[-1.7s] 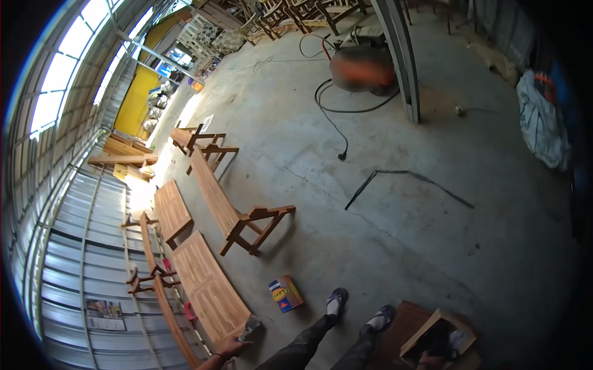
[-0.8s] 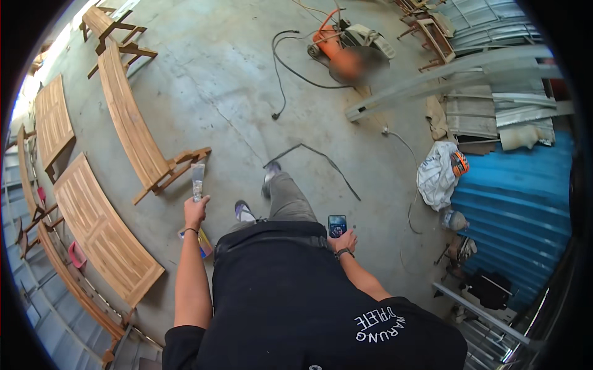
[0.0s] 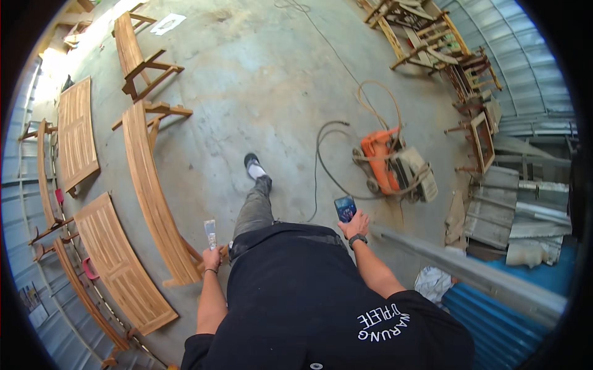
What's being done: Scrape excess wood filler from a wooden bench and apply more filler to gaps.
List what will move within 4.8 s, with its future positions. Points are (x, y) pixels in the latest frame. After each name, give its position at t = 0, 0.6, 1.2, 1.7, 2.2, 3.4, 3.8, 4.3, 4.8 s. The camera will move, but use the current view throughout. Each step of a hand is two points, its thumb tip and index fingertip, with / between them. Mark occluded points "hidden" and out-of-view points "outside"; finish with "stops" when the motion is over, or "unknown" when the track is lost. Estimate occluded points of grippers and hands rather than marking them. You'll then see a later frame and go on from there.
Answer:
metal putty knife: (210, 236) (181, 109) (187, 64) (160, 12) (165, 0) outside outside (109, 5) (112, 7)
smartphone: (346, 209) (320, 97) (269, 3) outside hidden hidden hidden hidden hidden
left hand: (222, 244)/(221, 251) (189, 118)/(186, 126) (195, 64)/(194, 72) (165, 11)/(164, 16) outside/(172, 1) outside outside outside/(115, 2) (116, 1)/(119, 3)
right hand: (341, 223)/(358, 213) (326, 104)/(311, 103) (288, 7)/(275, 13) outside outside outside outside outside outside

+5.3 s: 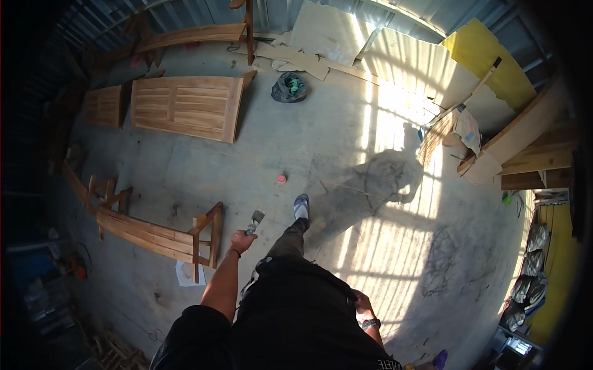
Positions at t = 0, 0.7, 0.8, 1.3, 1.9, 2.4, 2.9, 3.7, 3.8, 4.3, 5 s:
metal putty knife: (254, 224) (270, 199) (269, 206) (293, 186) (288, 249) (297, 214) (300, 214) (264, 214) (262, 214) (306, 182) (315, 174)
stained white mixing sheet: (189, 273) (189, 273) (189, 273) (189, 273) (189, 273) (189, 273) (189, 273) (190, 272) (190, 269) (240, 304) (251, 229)
left hand: (257, 236)/(250, 239) (276, 216)/(272, 223) (273, 224)/(268, 231) (287, 205)/(284, 210) (314, 252)/(284, 250) (250, 291)/(256, 293) (209, 278)/(214, 277) (203, 280)/(207, 283) (201, 279)/(202, 280) (248, 326)/(249, 327) (246, 257)/(245, 256)
right hand: (346, 301)/(346, 288) (395, 247)/(394, 246) (396, 236)/(395, 236) (397, 229)/(395, 229) (296, 243)/(298, 250) (302, 211)/(307, 211) (302, 217)/(310, 221) (265, 208)/(268, 210) (264, 208)/(267, 210) (306, 182)/(308, 183) (317, 180)/(322, 176)

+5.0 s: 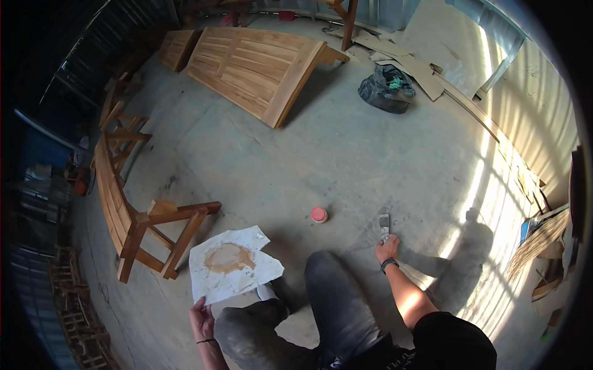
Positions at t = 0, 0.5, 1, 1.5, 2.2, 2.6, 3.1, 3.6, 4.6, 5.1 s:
metal putty knife: (385, 229) (371, 219) stops
stained white mixing sheet: (233, 264) (269, 202) (275, 200) stops
white glue jar with red label: (319, 217) (322, 217) (302, 219) (262, 225) (274, 200) (260, 185) (266, 183) (265, 190) (261, 192) (271, 190)
red jar lid: (319, 214) (319, 213) (295, 211) (242, 222) (226, 240) (240, 257) stops
left hand: (201, 296)/(202, 294) (247, 232)/(249, 229) (264, 221)/(255, 215) (277, 227)/(269, 220) (236, 240)/(236, 241) (251, 260)/(245, 256) (250, 263)/(244, 259) unknown
right hand: (381, 241)/(391, 237) (330, 230)/(337, 211) (306, 230)/(313, 214) (276, 239)/(273, 222) (286, 200)/(289, 187) (270, 184)/(277, 169) (272, 186)/(276, 172) (270, 195)/(274, 181) (270, 194)/(278, 179) (274, 199)/(277, 186)

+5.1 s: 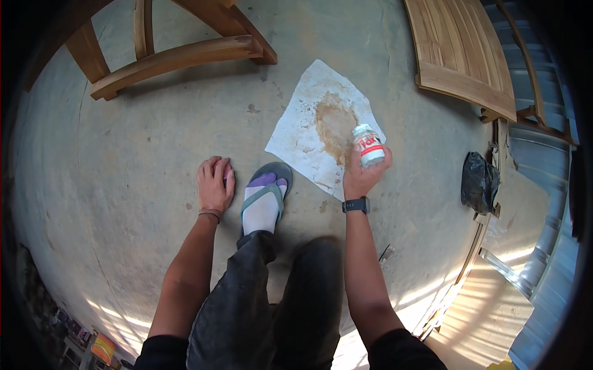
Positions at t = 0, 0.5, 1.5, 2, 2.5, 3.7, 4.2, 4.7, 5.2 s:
white glue jar with red label: (369, 146) (353, 138) (348, 158) (358, 160) (369, 163) (364, 171) (373, 169) (354, 180) (357, 168)
red jar lid: (227, 172) hidden hidden (225, 174) hidden (226, 172) (233, 163) (241, 153) (266, 139)
right hand: (343, 144)/(362, 137) (350, 139)/(376, 136) (342, 155)/(364, 153) (349, 155)/(373, 156) (348, 159)/(373, 159) (339, 168)/(361, 167) (387, 171)/(371, 166) (352, 182)/(365, 171) (362, 187)/(370, 159)

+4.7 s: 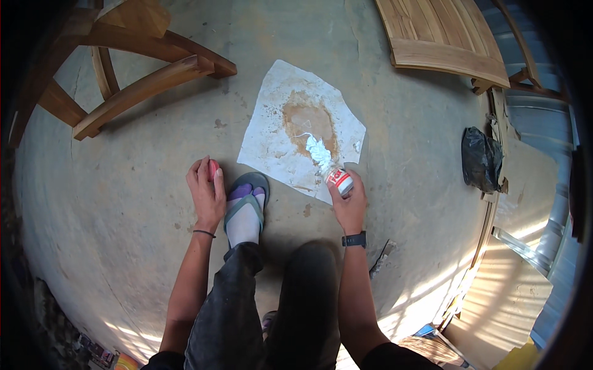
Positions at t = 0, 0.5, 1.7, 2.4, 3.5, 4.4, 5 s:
stained white mixing sheet: (302, 130) (302, 130) (302, 130) (302, 130) (294, 132) (290, 133) (296, 133)
white glue jar with red label: (338, 179) (334, 166) (326, 173) (335, 173) (416, 240) stops
red jar lid: (213, 169) (228, 153) (293, 169) (300, 166) (421, 244) (428, 247) (428, 247)
black plastic bag: (481, 159) (481, 159) (481, 159) (481, 159) (481, 159) (484, 159) (428, 185)
left hand: (218, 172)/(207, 157) (234, 156)/(227, 140) (297, 193)/(303, 152) (304, 192)/(306, 145) (242, 162)/(230, 140) (233, 164)/(223, 145) (244, 163)/(228, 146)
right hand: (335, 181)/(349, 167) (340, 187)/(348, 155) (330, 192)/(336, 154) (336, 191)/(350, 158) (413, 235)/(419, 244) (468, 183)/(470, 180) (445, 190)/(444, 190)

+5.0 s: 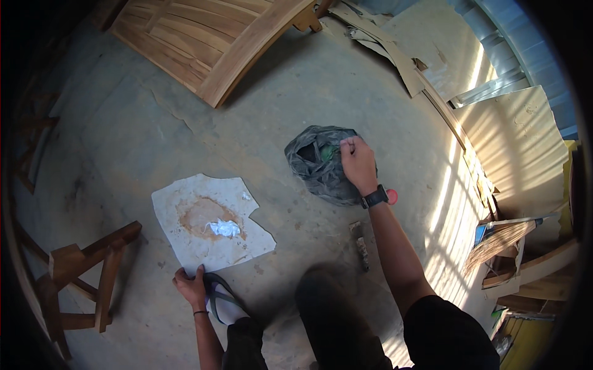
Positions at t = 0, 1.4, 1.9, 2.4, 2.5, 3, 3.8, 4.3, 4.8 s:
metal putty knife: (359, 245) (359, 245) (359, 245) (359, 245) (359, 245) (359, 245) (324, 231) (249, 250) (254, 206)
left hand: (201, 269)/(183, 268) (207, 287)/(182, 313) (208, 285)/(182, 311) (210, 286)/(183, 311) (210, 286)/(183, 312) (209, 287)/(182, 311) (197, 272)/(196, 276) (186, 242)/(170, 254) (154, 233)/(152, 236)
right hand: (344, 149)/(346, 149) (271, 180)/(264, 176) (235, 215)/(229, 205) (220, 217)/(209, 208) (217, 218)/(208, 208) (252, 220)/(256, 201) (324, 247)/(332, 246) (254, 266)/(259, 254) (253, 227)/(260, 219)

